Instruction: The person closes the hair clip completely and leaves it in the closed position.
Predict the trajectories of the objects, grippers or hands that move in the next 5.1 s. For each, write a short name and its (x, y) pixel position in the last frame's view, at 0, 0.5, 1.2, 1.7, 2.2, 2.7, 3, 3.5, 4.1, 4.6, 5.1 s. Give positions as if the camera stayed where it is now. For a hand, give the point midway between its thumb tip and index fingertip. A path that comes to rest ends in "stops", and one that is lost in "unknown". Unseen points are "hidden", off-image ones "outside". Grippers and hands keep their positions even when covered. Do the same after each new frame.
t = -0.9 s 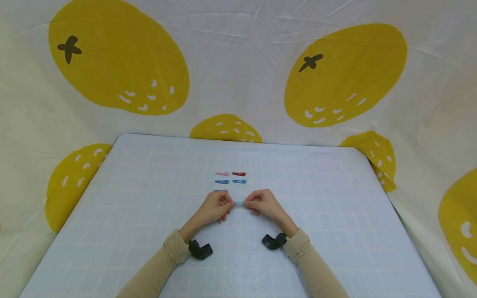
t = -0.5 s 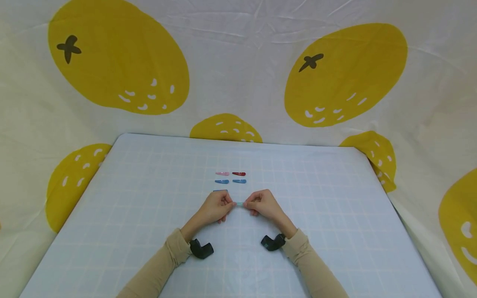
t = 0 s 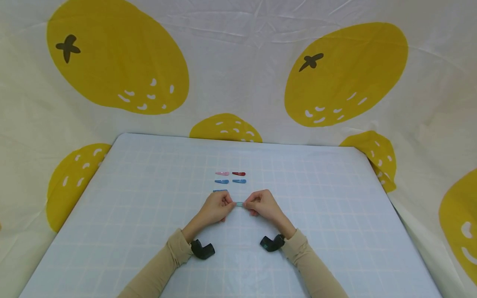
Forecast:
light blue snap hair clip: (239, 204) (240, 204) (240, 204) (240, 201) (240, 201) (241, 199) (241, 193) (239, 187) (238, 191) (238, 191) hidden
left hand: (232, 207) (233, 206) (235, 206) (236, 204) (235, 203) (235, 201) (235, 196) (234, 190) stops
right hand: (244, 207) (244, 206) (245, 204) (243, 201) (242, 203) (243, 200) (243, 195) stops

